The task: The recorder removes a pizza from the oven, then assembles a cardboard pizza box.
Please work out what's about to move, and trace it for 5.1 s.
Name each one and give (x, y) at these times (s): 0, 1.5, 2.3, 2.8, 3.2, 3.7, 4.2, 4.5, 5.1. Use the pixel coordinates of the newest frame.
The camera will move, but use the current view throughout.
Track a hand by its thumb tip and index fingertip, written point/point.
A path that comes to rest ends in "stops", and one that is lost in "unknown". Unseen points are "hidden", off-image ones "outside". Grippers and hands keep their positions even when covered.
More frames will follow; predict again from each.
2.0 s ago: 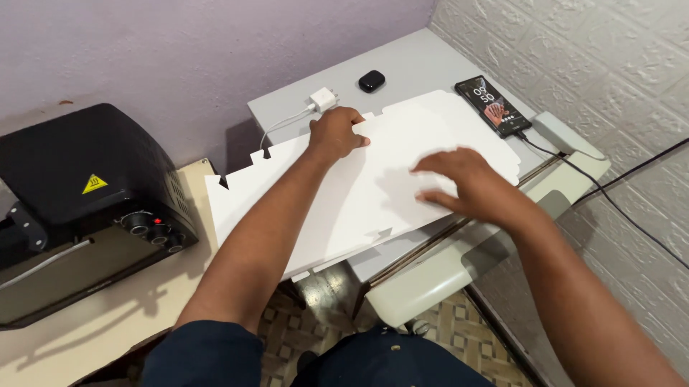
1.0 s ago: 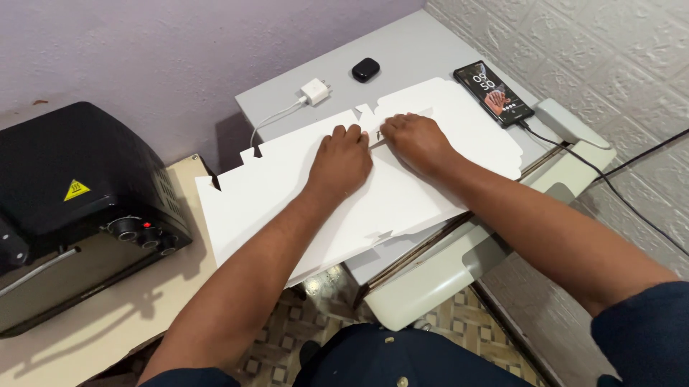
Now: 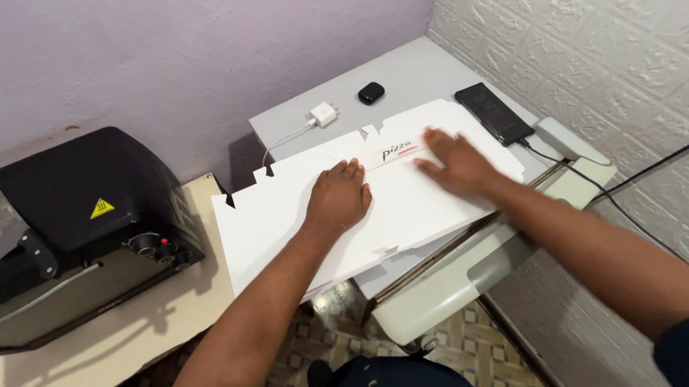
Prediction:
white cardboard pizza box: (379, 193) (384, 194) (385, 196) (390, 184) (407, 195) (406, 198) (405, 184) (409, 186) (412, 183)
left hand: (365, 187)/(358, 168) (365, 176)/(352, 155) (350, 183)/(352, 156) (311, 166)/(304, 152) (336, 175)/(334, 157) (339, 180)/(341, 179) (335, 203)/(317, 179) (328, 202)/(320, 177) (287, 187)/(272, 171)
right hand: (415, 162)/(423, 130) (414, 132)/(414, 133) (391, 149)/(381, 133) (427, 94)/(423, 80) (385, 160)/(366, 139) (365, 165)/(368, 168) (373, 182)/(364, 160) (336, 202)/(326, 173) (321, 219)/(332, 169)

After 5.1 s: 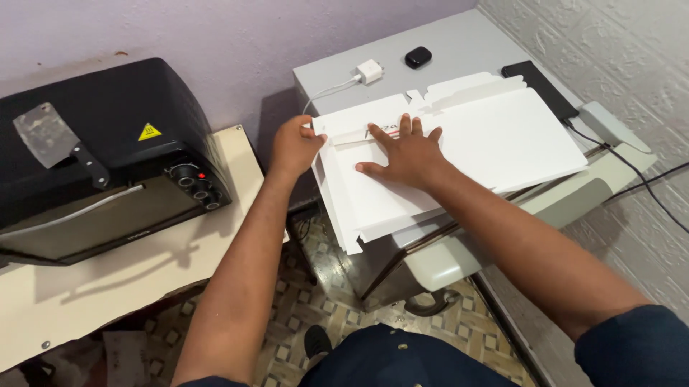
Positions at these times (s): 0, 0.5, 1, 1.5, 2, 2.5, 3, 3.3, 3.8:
white cardboard pizza box: (452, 148) (453, 148) (453, 148) (456, 152) (450, 144) (447, 132) (451, 133) (456, 134) (463, 133)
left hand: (324, 137)/(310, 120) (320, 144)/(321, 138) (327, 147)/(331, 138) (324, 165)/(325, 146) (330, 219)/(340, 198) (347, 202)/(340, 197) (353, 192)/(346, 186) (351, 171)/(346, 170) (453, 180)/(444, 181)
right hand: (359, 171)/(373, 124) (352, 169)/(355, 133) (352, 168)/(354, 134) (354, 167)/(354, 136) (391, 211)/(388, 203) (381, 198)/(385, 194) (381, 197)/(384, 193) (393, 198)/(391, 189) (502, 170)/(504, 159)

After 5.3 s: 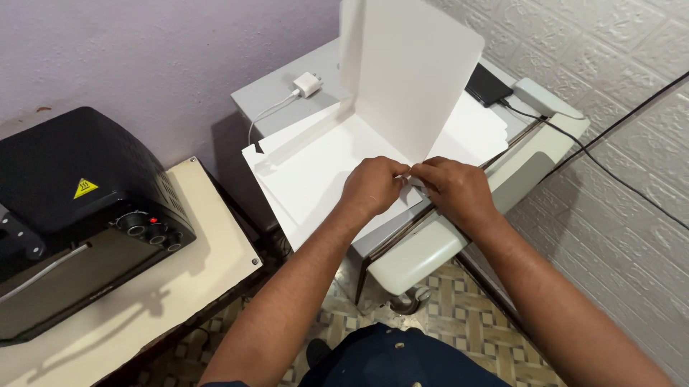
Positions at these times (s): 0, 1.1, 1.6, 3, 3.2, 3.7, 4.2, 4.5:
white cardboard pizza box: (382, 134) (380, 141) (370, 147) (372, 157) (384, 143) (384, 136) (395, 115) (405, 113)
left hand: (402, 182)/(409, 175) (337, 125)/(327, 108) (326, 129)/(328, 124) (325, 123)/(330, 116) (321, 127)/(336, 107) (321, 126)/(328, 107) (350, 129)/(339, 116) (398, 122)/(391, 123)
right hand: (419, 179)/(413, 170) (365, 196)/(359, 172) (361, 95)/(345, 91) (347, 125)/(341, 125) (422, 81)/(415, 86) (477, 71)/(495, 49) (468, 88)/(489, 49) (460, 151)/(456, 147)

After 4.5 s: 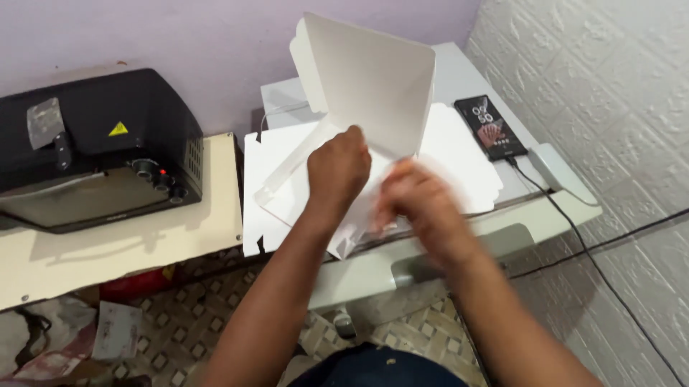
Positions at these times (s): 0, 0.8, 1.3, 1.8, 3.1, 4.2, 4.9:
white cardboard pizza box: (374, 143) (350, 146) (278, 158) outside hidden hidden hidden
left hand: (365, 149)/(356, 148) (304, 203)/(296, 202) (196, 256)/(197, 239) outside unknown
right hand: (389, 189)/(388, 185) (387, 140)/(393, 127) (336, 149)/(347, 161) (105, 354)/(119, 336) unknown

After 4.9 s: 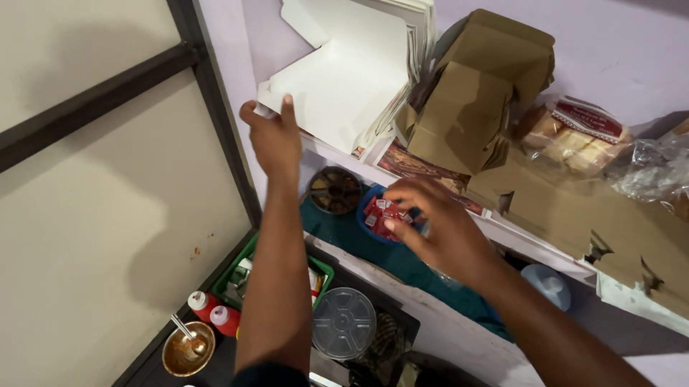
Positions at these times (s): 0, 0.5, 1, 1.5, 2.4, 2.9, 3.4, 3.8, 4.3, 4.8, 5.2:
white cardboard pizza box: (361, 62) (382, 63) (389, 59) (389, 66) (383, 63) (380, 67) (494, 128) stops
left hand: (293, 101)/(269, 108) (372, 121)/(353, 112) (378, 133)/(379, 131) (374, 139)/(374, 135) (374, 96)/(372, 86) (379, 111)/(382, 97) (366, 137)/(372, 135) (610, 287)/(610, 267) (660, 289)/(670, 266) (576, 189)/(569, 170) (544, 205)/(561, 162)
right hand: (387, 228)/(386, 193) (383, 148)/(388, 127) (381, 144)/(388, 122) (383, 144)/(383, 124) (373, 150)/(397, 130) (368, 164)/(386, 146) (381, 190)/(385, 187) outside outside outside (667, 303)/outside

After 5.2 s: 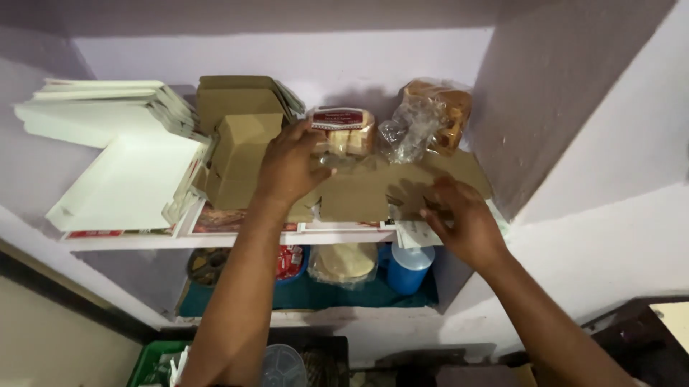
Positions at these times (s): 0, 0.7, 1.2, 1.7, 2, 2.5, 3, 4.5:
clear plastic bag of buns: (342, 132) (335, 134) (319, 114) (415, 205) (460, 234) (488, 248) (481, 246) (452, 264)
plastic bag of sliced bread: (431, 120) (409, 121) (402, 163) (421, 174) (454, 195) stops
left hand: (332, 176)/(327, 138) (344, 161)/(330, 110) (321, 132)/(294, 102) (367, 216)/(378, 196) (404, 246)/(410, 217) (434, 261)/(427, 222) (437, 258)/(425, 219) (409, 292)/(418, 244)
right hand: (423, 216)/(430, 195) (419, 136)/(433, 91) (426, 209)/(415, 160) (447, 235)/(498, 146) (571, 195)/(540, 163) (624, 219)/(581, 183) (553, 245)/(537, 198) (576, 263)/(517, 241)

